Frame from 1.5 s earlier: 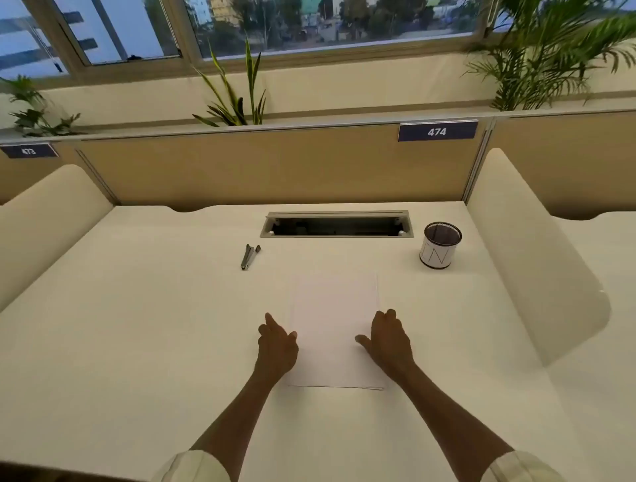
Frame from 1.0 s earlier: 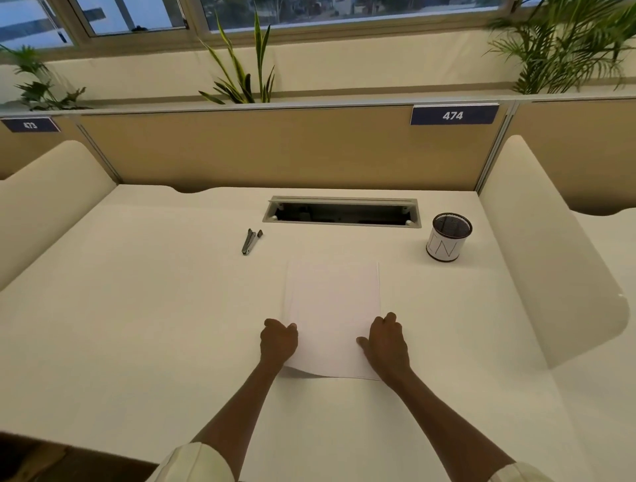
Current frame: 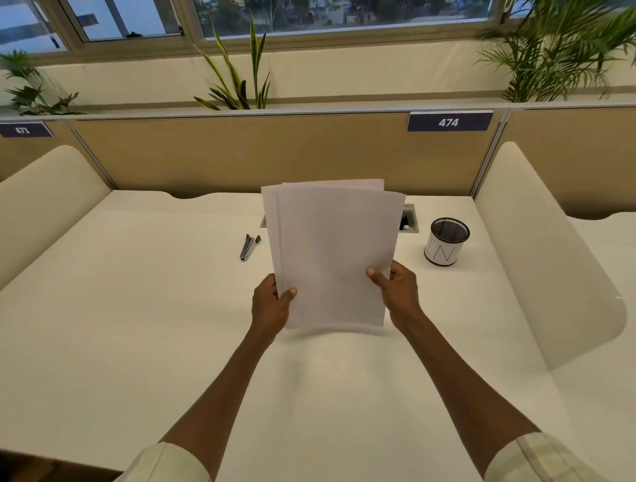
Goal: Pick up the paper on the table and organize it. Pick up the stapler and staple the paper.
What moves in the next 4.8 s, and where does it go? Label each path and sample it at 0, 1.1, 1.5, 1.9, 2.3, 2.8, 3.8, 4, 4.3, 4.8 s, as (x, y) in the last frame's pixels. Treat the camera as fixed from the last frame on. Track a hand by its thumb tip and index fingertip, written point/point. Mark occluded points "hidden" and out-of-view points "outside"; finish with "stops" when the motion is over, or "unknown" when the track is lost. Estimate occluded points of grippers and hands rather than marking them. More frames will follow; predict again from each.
stack of white paper sheets: (333, 256) (330, 268) (327, 269) (322, 267) (301, 288) (271, 301) (236, 299) (237, 298) (239, 295) (236, 279)
small metal stapler: (248, 246) (248, 246) (248, 246) (248, 246) (248, 246) (248, 246) (248, 246) (256, 241) (259, 233) (265, 214)
left hand: (293, 291)/(291, 280) (293, 268)/(287, 260) (291, 271)/(284, 259) (286, 269)/(283, 260) (267, 286)/(263, 283) (232, 231)/(231, 225) (199, 260)/(204, 259) (202, 258)/(206, 257) (207, 252)/(210, 251) (212, 228)/(217, 224)
right hand: (368, 271)/(369, 263) (356, 263)/(365, 249) (354, 265)/(362, 252) (353, 261)/(358, 251) (332, 254)/(336, 251) (291, 263)/(291, 264) (236, 247)/(241, 247) (247, 247)/(250, 246) (257, 239)/(255, 230) (256, 195)/(252, 213)

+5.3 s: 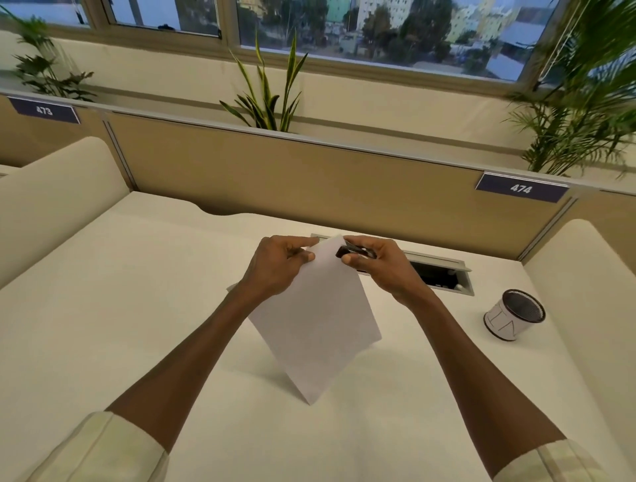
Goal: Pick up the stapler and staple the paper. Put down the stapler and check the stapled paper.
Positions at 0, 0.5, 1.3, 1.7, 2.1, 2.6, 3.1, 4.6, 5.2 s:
stack of white paper sheets: (313, 318) (323, 306) (319, 305) (317, 308) (306, 316) (290, 325) (275, 320) (371, 300) (427, 306)
small metal stapler: (356, 251) (364, 241) (363, 239) (360, 242) (362, 247) (334, 274) (297, 284) hidden hidden
left hand: (309, 254)/(314, 240) (318, 245)/(326, 231) (317, 244)/(323, 230) (314, 248)/(322, 234) (300, 255)/(308, 247) (273, 281)/(282, 276) (269, 279)/(280, 279) (339, 219)/(287, 168) (362, 245)/(370, 251)
right hand: (342, 258)/(338, 242) (352, 246)/(348, 227) (353, 246)/(349, 228) (350, 250)/(346, 234) (359, 252)/(352, 237) (329, 269)/(331, 274) (291, 280)/(302, 279) (413, 274)/(408, 264) (511, 257)/(491, 259)

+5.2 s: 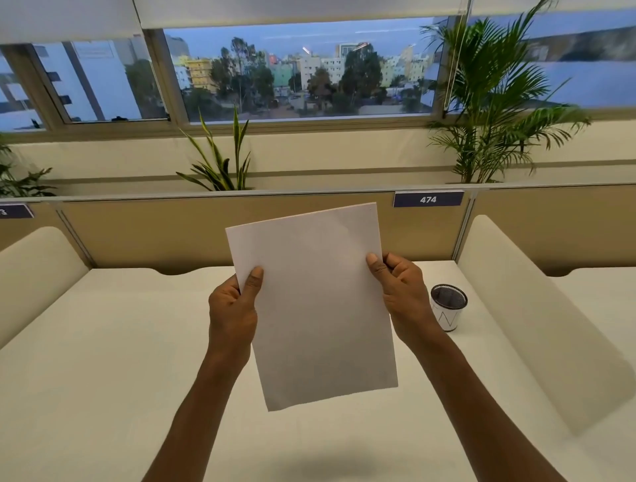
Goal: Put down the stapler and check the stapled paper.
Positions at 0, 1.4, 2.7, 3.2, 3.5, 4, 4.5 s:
stack of white paper sheets: (318, 306) (355, 296) (338, 291) (331, 297) (330, 293) (329, 294) (322, 295)
left hand: (255, 268)/(267, 272) (311, 268)/(296, 258) (283, 241)/(302, 240) (275, 249)/(297, 251) (276, 249)/(296, 249) (274, 250)/(294, 249) (283, 246)/(299, 242)
right hand: (371, 254)/(362, 259) (387, 249)/(379, 259) (397, 265)/(386, 260) (390, 267)/(382, 263) (389, 267)/(381, 265) (387, 265)/(378, 266) (378, 267)/(387, 259)

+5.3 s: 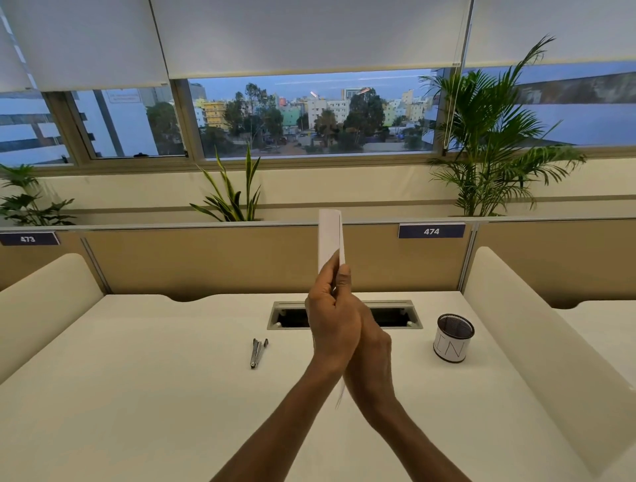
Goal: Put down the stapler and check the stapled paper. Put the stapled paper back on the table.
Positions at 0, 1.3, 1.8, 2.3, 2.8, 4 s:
stack of white paper sheets: (333, 278) (193, 344) (185, 325) (205, 323) (212, 315) (213, 312)
left hand: (342, 266)/(338, 250) (151, 352)/(154, 352) (136, 359)/(137, 353) (165, 344)/(164, 343) (174, 337)/(173, 332) (178, 344)/(165, 339)
right hand: (325, 321)/(334, 309) (246, 381)/(250, 388) (219, 363)/(219, 361) (224, 347)/(229, 346) (226, 348)/(232, 346) (226, 339)/(231, 337)

